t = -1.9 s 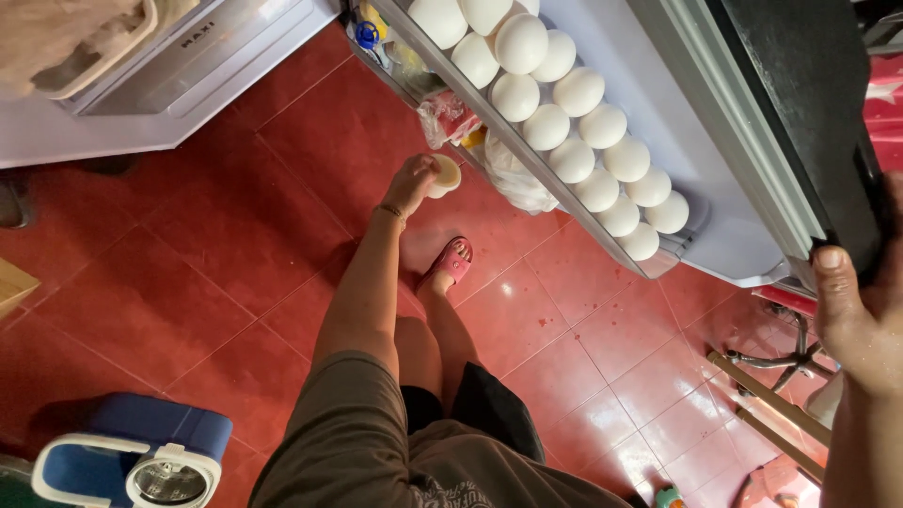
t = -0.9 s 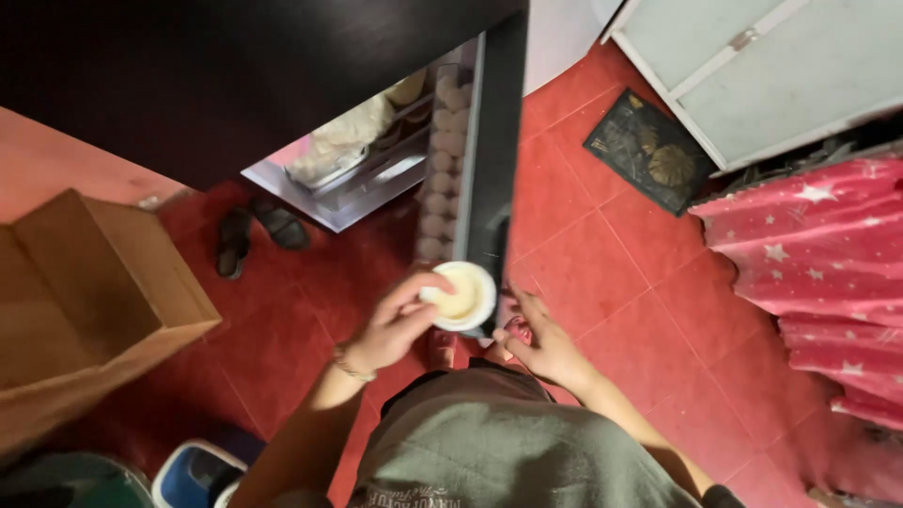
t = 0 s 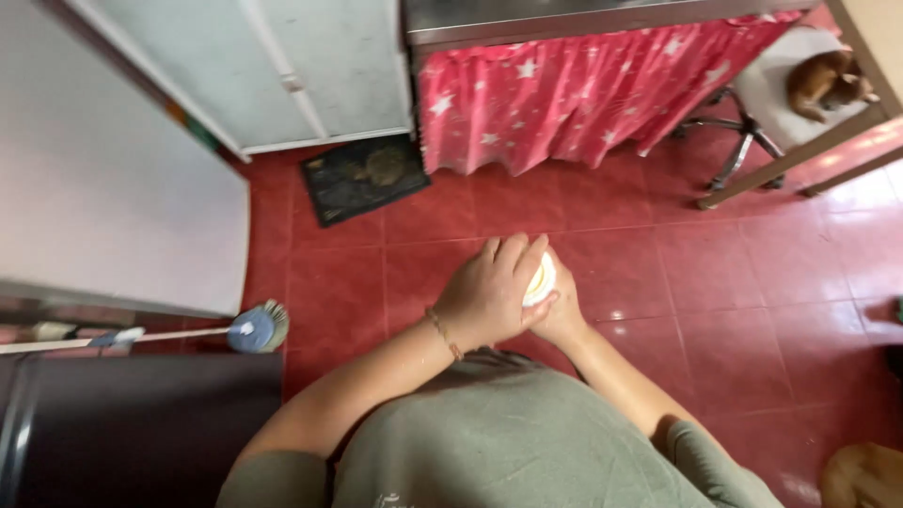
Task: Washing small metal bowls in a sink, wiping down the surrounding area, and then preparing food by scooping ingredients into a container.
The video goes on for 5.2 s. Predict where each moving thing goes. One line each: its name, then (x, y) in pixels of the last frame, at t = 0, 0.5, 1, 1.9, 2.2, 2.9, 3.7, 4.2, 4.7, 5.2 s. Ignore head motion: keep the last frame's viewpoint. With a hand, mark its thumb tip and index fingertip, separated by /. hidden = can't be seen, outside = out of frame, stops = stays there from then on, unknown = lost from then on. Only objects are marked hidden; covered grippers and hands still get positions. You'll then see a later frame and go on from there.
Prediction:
small plastic cup of creamy sauce: (536, 279) (634, 102) outside outside outside outside outside stops
small round clear lid: (535, 277) (632, 98) outside outside hidden hidden hidden hidden hidden outside
left hand: (556, 295)/(547, 237) (650, 110)/(658, 56) outside outside outside outside outside outside outside outside
right hand: (487, 300)/(505, 254) (585, 120)/(613, 95) outside outside outside outside outside stops

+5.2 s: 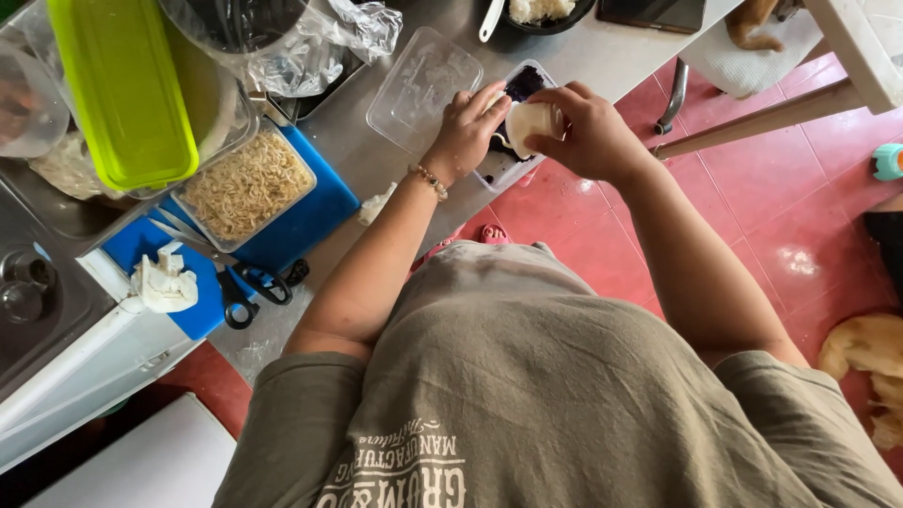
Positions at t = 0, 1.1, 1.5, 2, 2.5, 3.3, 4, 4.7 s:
small round clear lid: (495, 104) hidden hidden hidden hidden hidden hidden (438, 131)
left hand: (503, 102)/(507, 85) (494, 83)/(506, 67) (501, 86)/(511, 66) (505, 86)/(518, 67) (511, 77)/(521, 52) (507, 77)/(518, 52) (509, 66)/(518, 41) (407, 108)/(430, 97)
right hand: (530, 143)/(530, 103) (514, 151)/(522, 96) (518, 149)/(522, 100) (523, 145)/(528, 98) (519, 151)/(522, 101) (528, 140)/(534, 89) (532, 148)/(534, 99) (549, 130)/(550, 91)

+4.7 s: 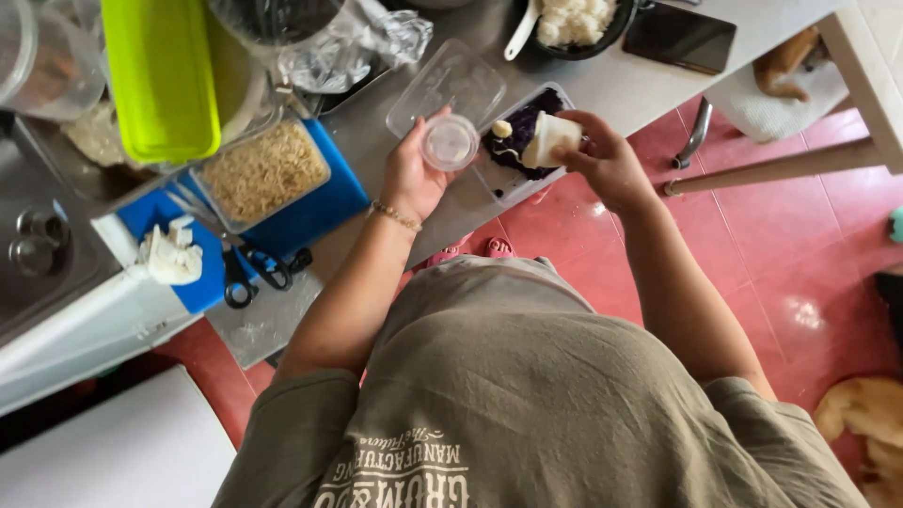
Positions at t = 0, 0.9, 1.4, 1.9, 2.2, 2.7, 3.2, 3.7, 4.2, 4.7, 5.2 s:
small plastic cup of creamy sauce: (555, 141) (557, 100) (558, 90) (552, 107) (549, 118) (513, 120) (499, 125) (543, 112) (550, 109) (565, 106) (557, 117)
small round clear lid: (450, 143) (428, 174) (417, 190) stops
left hand: (422, 117)/(446, 109) (449, 170)/(437, 153) (466, 185)/(452, 159) (447, 201)/(435, 182) (458, 194)/(445, 171) (536, 145)/(509, 105) (520, 130)/(484, 112) (560, 118)/(535, 93) (567, 91)/(536, 93) (583, 83)/(549, 94) (570, 90)/(544, 98)
right hand: (557, 154)/(562, 116) (564, 122)/(555, 78) (564, 112)/(554, 64) (560, 125)/(556, 72) (563, 139)/(550, 94) (516, 135)/(497, 77) (613, 134)/(608, 101) (636, 173)/(631, 147) (640, 180)/(633, 157) stops

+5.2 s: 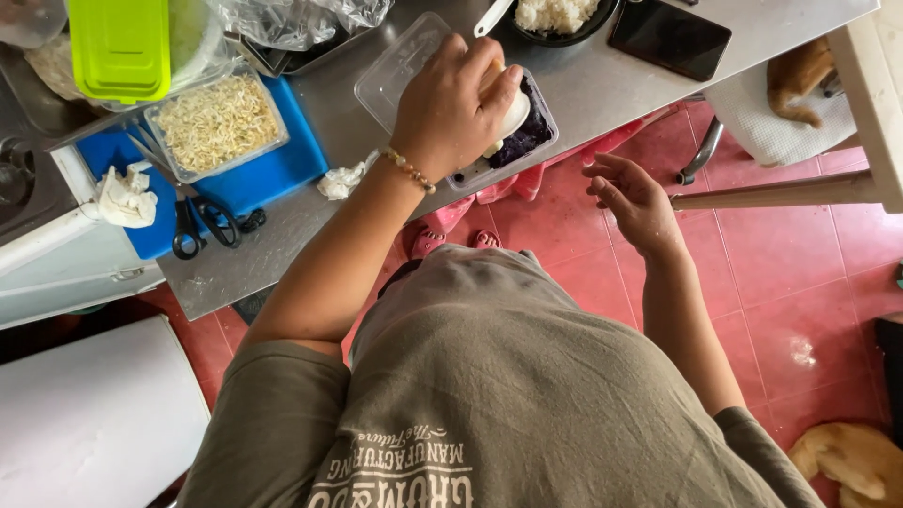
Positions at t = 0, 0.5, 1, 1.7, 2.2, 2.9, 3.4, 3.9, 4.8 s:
small plastic cup of creamy sauce: (504, 102) (506, 97) (513, 93) (502, 103) (491, 107) (459, 126) (477, 130) (450, 119) (438, 117)
left hand: (515, 74)/(493, 80) (516, 64)/(501, 64) (528, 66)/(510, 55) (512, 86)/(500, 74) (493, 91)/(493, 74) (452, 86)/(448, 89) (491, 111)/(487, 91) (455, 91)/(456, 85) (439, 83)/(436, 98)
right hand: (597, 182)/(596, 157) (595, 181)/(594, 157) (596, 185)/(595, 161) (597, 184)/(595, 161) (596, 185)/(594, 161) (592, 187)/(592, 163) (601, 214)/(610, 191) (592, 229)/(596, 210) (574, 229)/(577, 211)

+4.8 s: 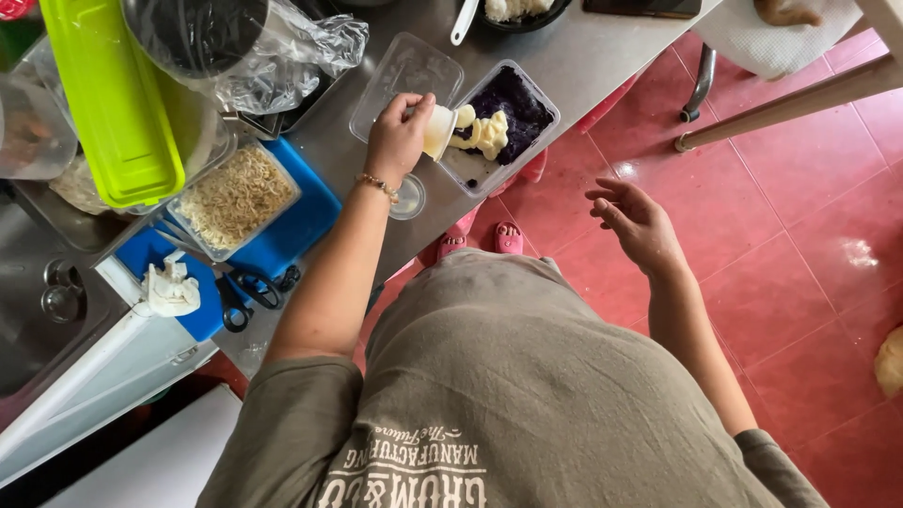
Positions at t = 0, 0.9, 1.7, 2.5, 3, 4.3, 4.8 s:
small plastic cup of creamy sauce: (435, 130) (526, 105) (528, 89) (539, 102) stops
left hand: (430, 98)/(428, 112) (547, 87)/(527, 72) (545, 89)/(546, 85) (295, 319)/(303, 310) outside outside outside
right hand: (600, 201)/(596, 182) (609, 207)/(605, 189) (603, 197)/(596, 178) (448, 282)/(441, 267) (206, 454)/(223, 453) outside outside

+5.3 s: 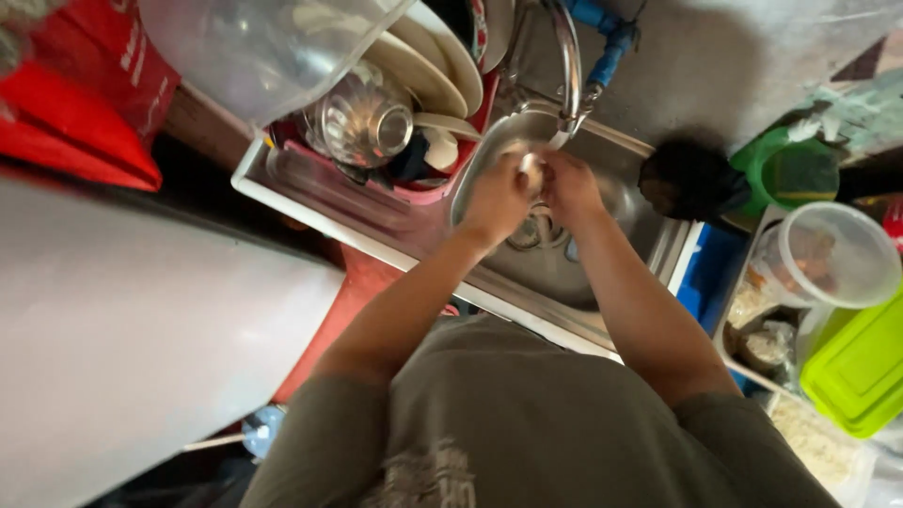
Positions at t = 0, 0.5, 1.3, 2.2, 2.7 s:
metal spoon: (531, 169) (556, 161) (706, 351) outside outside
left hand: (529, 178)/(529, 166) (527, 148)/(529, 145) (647, 236)/(660, 214) outside outside
right hand: (544, 148)/(537, 158) (557, 185)/(556, 186) (677, 398)/(693, 367) outside outside

